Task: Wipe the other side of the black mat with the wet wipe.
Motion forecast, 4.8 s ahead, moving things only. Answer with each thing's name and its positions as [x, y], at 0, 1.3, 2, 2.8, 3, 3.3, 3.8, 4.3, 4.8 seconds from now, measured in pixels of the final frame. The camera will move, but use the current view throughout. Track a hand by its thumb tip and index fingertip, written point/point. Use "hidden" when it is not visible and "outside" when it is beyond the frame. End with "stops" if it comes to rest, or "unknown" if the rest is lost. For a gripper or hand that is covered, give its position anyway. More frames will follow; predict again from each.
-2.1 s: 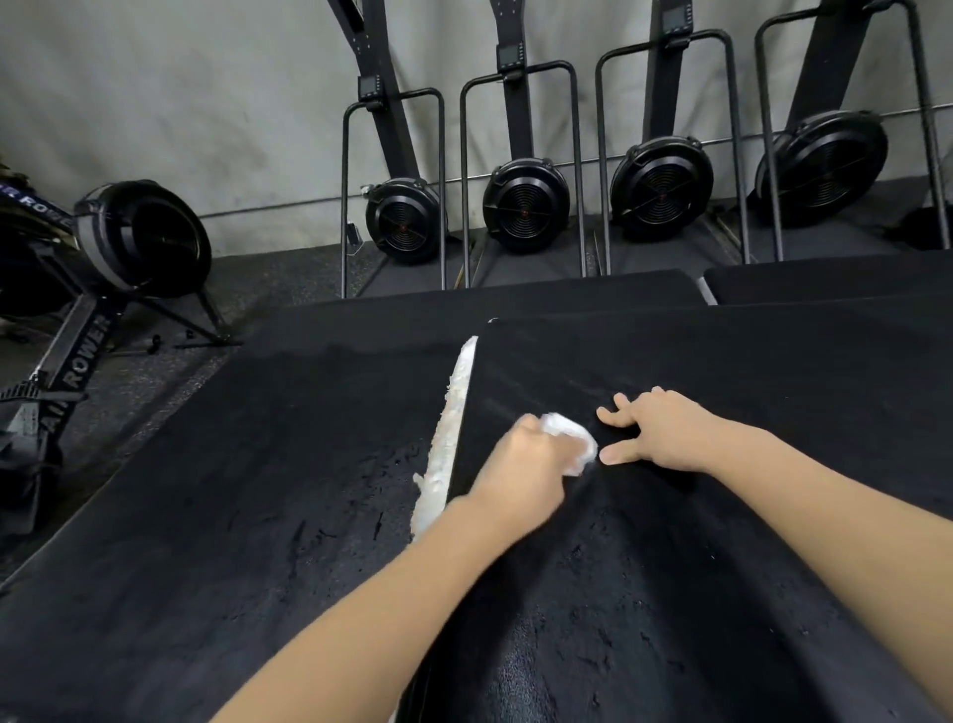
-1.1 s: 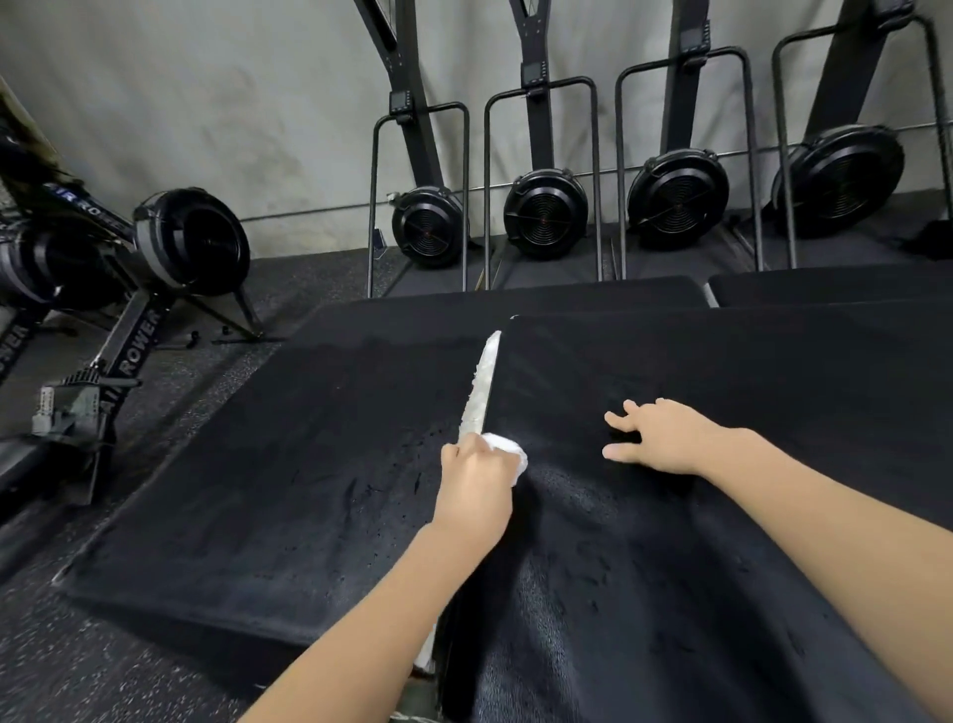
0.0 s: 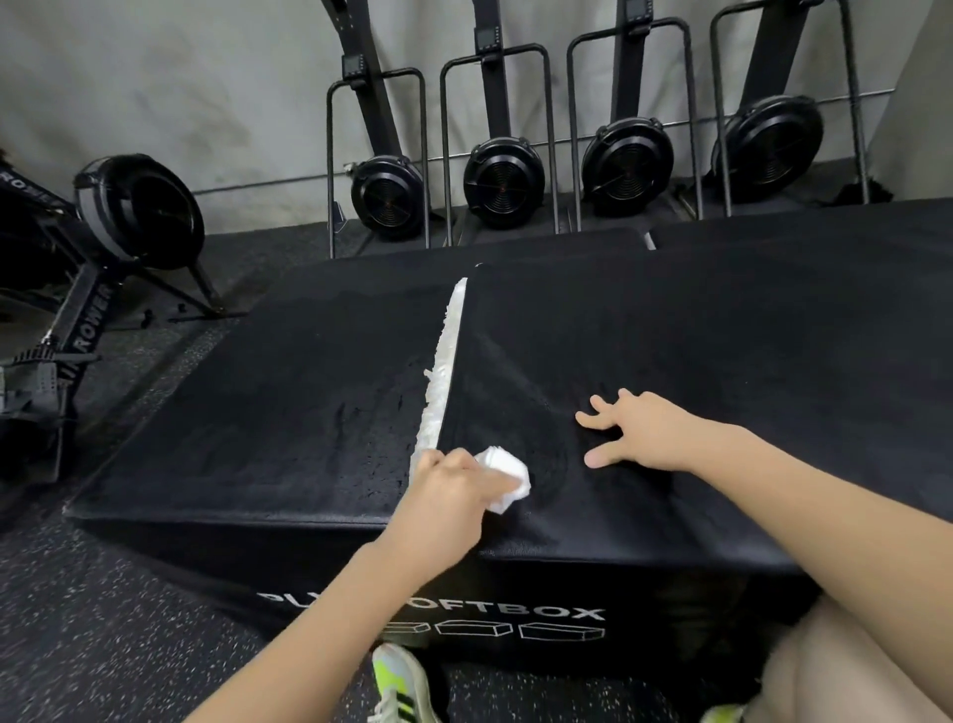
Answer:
white wet wipe: [502, 477] [451, 538] [681, 542] [612, 491] [597, 502] [571, 433] [555, 409] [556, 409] [536, 311]
left hand: [448, 499]/[500, 502] [451, 560]/[459, 565] [666, 572]/[696, 579] [545, 493]/[537, 439] [533, 506]/[521, 415] [534, 504]/[521, 407] [536, 509]/[512, 431] [527, 428]/[507, 362] [525, 430]/[512, 359]
right hand: [584, 457]/[574, 412] [584, 457]/[574, 413] [586, 456]/[577, 411] [619, 515]/[636, 523] [601, 520]/[625, 537] [595, 433]/[584, 450] [560, 419]/[574, 428] [561, 418]/[566, 437] [543, 315]/[561, 322]

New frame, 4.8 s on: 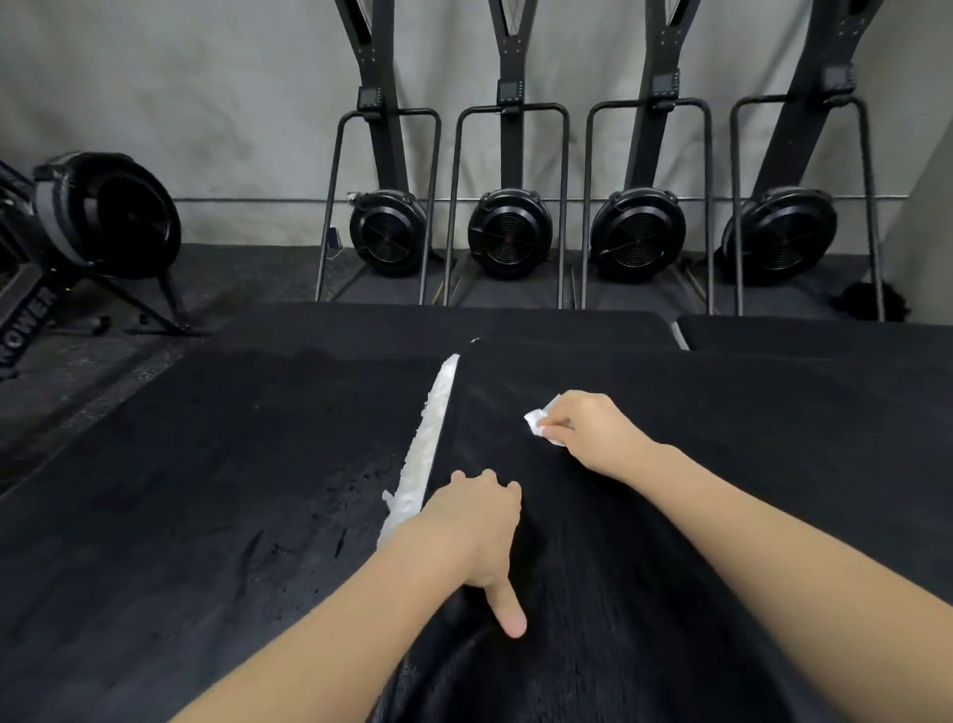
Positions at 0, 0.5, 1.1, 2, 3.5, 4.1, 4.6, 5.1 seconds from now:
white wet wipe: [543, 422] [543, 371] [521, 341] [570, 360] [642, 659] [647, 691] outside outside
left hand: [517, 635]/[506, 491] [529, 508]/[534, 416] [523, 513]/[515, 439] [521, 513]/[526, 424] [535, 692]/[550, 508] outside/[559, 598] outside/[560, 595] outside/[560, 595]
right hand: [552, 429]/[575, 443] [553, 378]/[570, 386] [539, 349]/[546, 356] [590, 370]/[604, 379] [642, 664]/[667, 714] [660, 697]/outside outside outside

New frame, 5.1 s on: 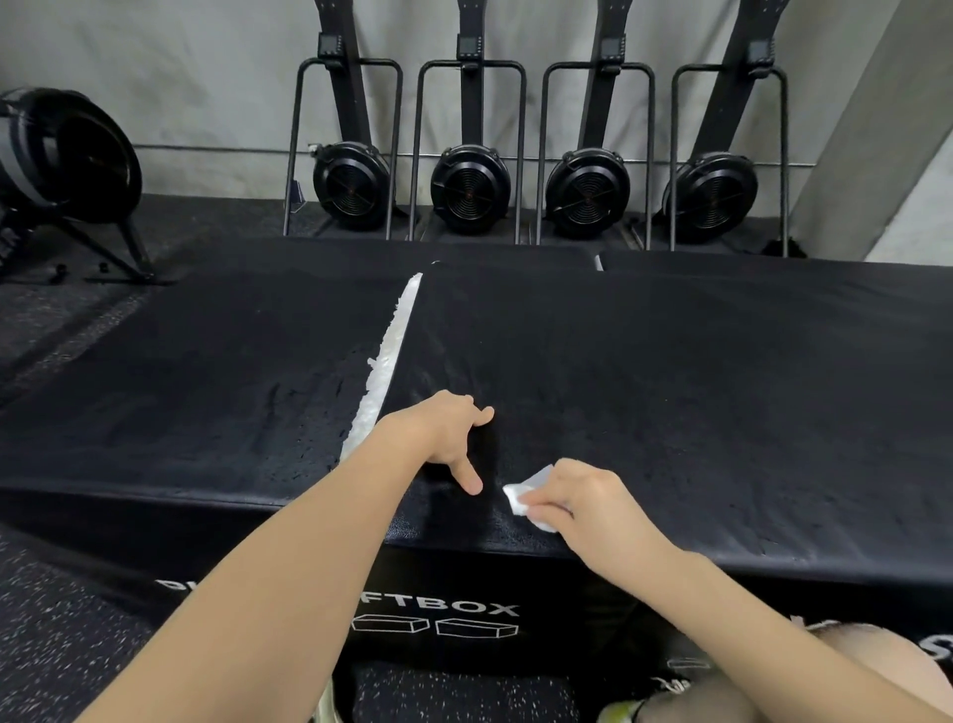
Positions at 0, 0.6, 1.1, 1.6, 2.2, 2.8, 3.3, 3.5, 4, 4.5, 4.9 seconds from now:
white wet wipe: [530, 496] [547, 552] [419, 529] [565, 537] [541, 457] [486, 341] [452, 343] [475, 329] [474, 385] [530, 362] [546, 391]
left hand: [476, 490]/[489, 400] [475, 491]/[486, 402] [478, 491]/[483, 401] [476, 488]/[481, 404] [479, 490]/[480, 404] [478, 498]/[460, 421] [468, 503]/[460, 412] [469, 499]/[461, 417] stops
right hand: [532, 506]/[521, 517] [551, 571]/[530, 562] [437, 564]/[418, 556] [581, 575]/[555, 557] [539, 466]/[538, 479] [507, 356]/[502, 365] [461, 358]/[461, 367] [481, 339]/[485, 350] [478, 396]/[470, 405] [534, 369]/[542, 379] [556, 404]/[543, 407]

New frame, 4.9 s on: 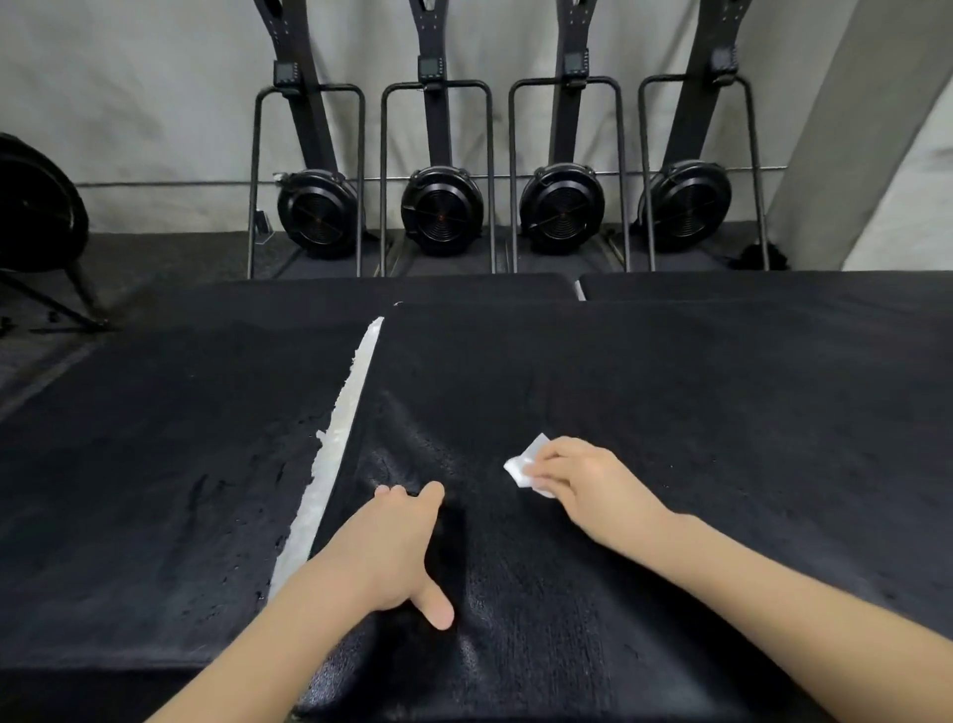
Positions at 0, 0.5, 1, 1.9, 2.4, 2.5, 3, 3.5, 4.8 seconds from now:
white wet wipe: [530, 465] [535, 461] [508, 354] [510, 369] [543, 539] [544, 566] outside [563, 714] outside
left hand: [449, 629]/[434, 516] [461, 607]/[441, 500] [477, 545]/[486, 434] [472, 541]/[481, 433] [483, 534]/[467, 460] [476, 531]/[461, 480] [516, 629]/[547, 605] [541, 681]/[533, 657] [549, 654]/[569, 663]
right hand: [543, 482]/[529, 486] [546, 474]/[540, 486] [517, 361]/[508, 368] [519, 377]/[523, 385] [554, 553]/[542, 560] [553, 581]/[536, 587] [583, 720]/[554, 710] [597, 707]/[564, 674] outside/[546, 690]

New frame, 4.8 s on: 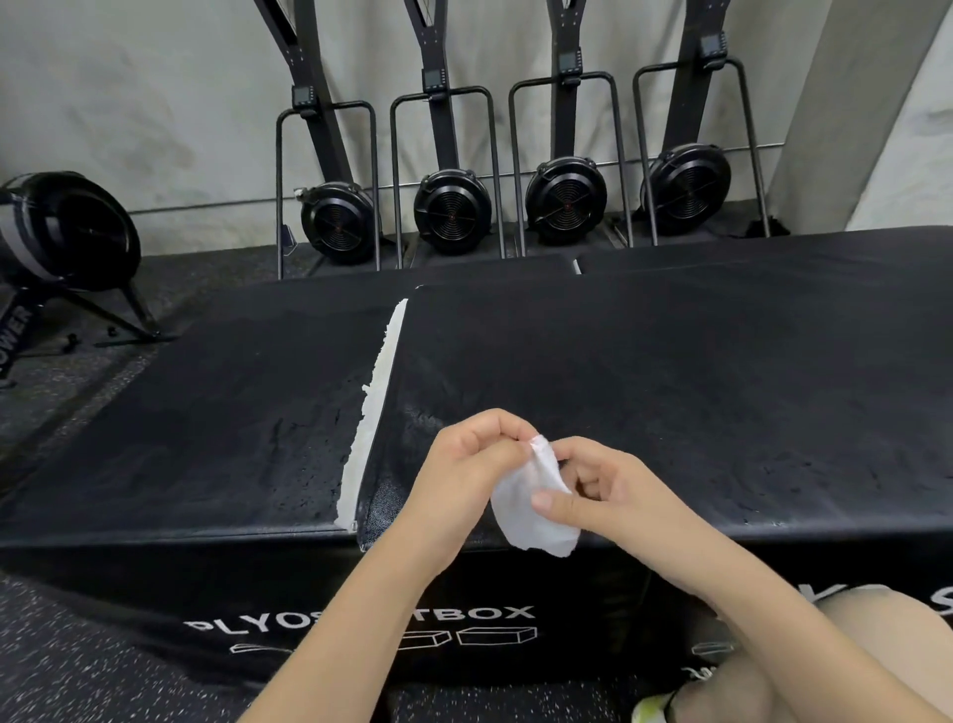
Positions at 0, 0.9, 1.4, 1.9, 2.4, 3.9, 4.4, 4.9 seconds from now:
white wet wipe: [535, 499] [571, 476] [565, 455] [582, 443] [580, 442] [519, 486] [556, 495] [562, 489]
left hand: [526, 449]/[539, 454] [528, 413]/[519, 433] [525, 425]/[530, 418] [483, 445]/[496, 453] [481, 437]/[500, 441] [527, 427]/[504, 456] [530, 479]/[537, 448] [495, 486]/[541, 501]
right hand: [532, 496]/[526, 470] [581, 388]/[572, 415] [593, 425]/[566, 408] [638, 420]/[616, 411] [654, 393]/[610, 396] [534, 447]/[507, 445] [565, 480]/[539, 458] [626, 436]/[577, 407]

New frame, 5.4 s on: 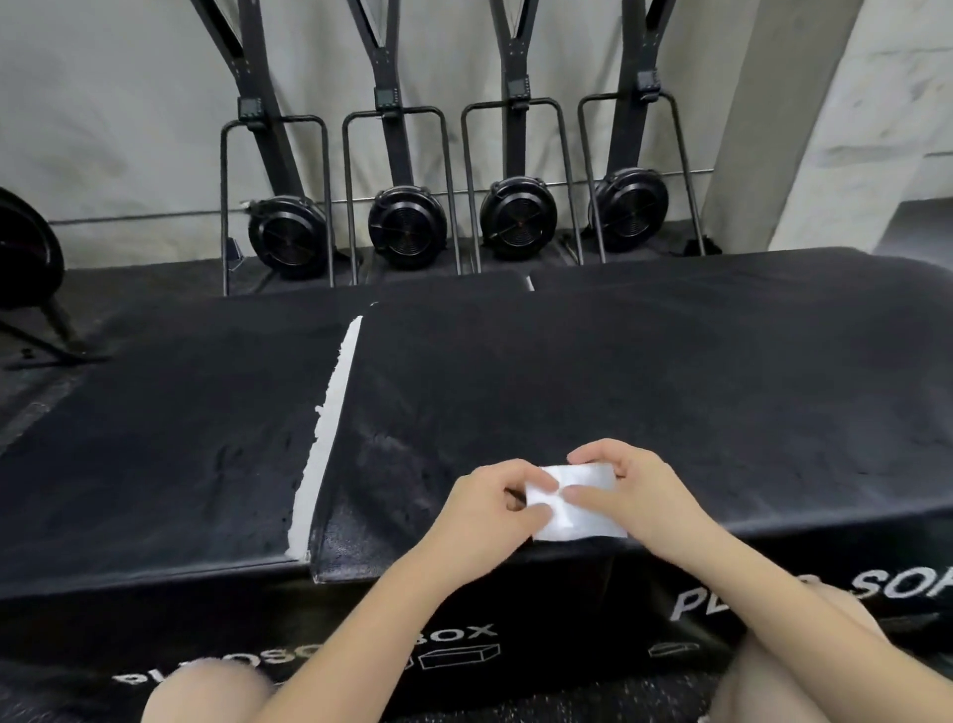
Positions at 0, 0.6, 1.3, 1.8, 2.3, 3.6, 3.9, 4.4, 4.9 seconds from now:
white wet wipe: [575, 501] [546, 455] [548, 494] [581, 544] [508, 556] [523, 393] [524, 392] [515, 337] [501, 323]
left hand: [545, 505]/[560, 489] [534, 444]/[529, 465] [538, 502]/[543, 500] [592, 548]/[547, 560] [499, 560]/[504, 565] [499, 397]/[516, 383] [508, 403]/[526, 397] [502, 350]/[515, 343] [492, 333]/[508, 320]
right hand: [566, 489]/[569, 462] [546, 456]/[541, 457] [555, 489]/[552, 504] [587, 555]/[579, 541] [516, 573]/[519, 566] [538, 388]/[531, 400] [566, 375]/[558, 357] stops

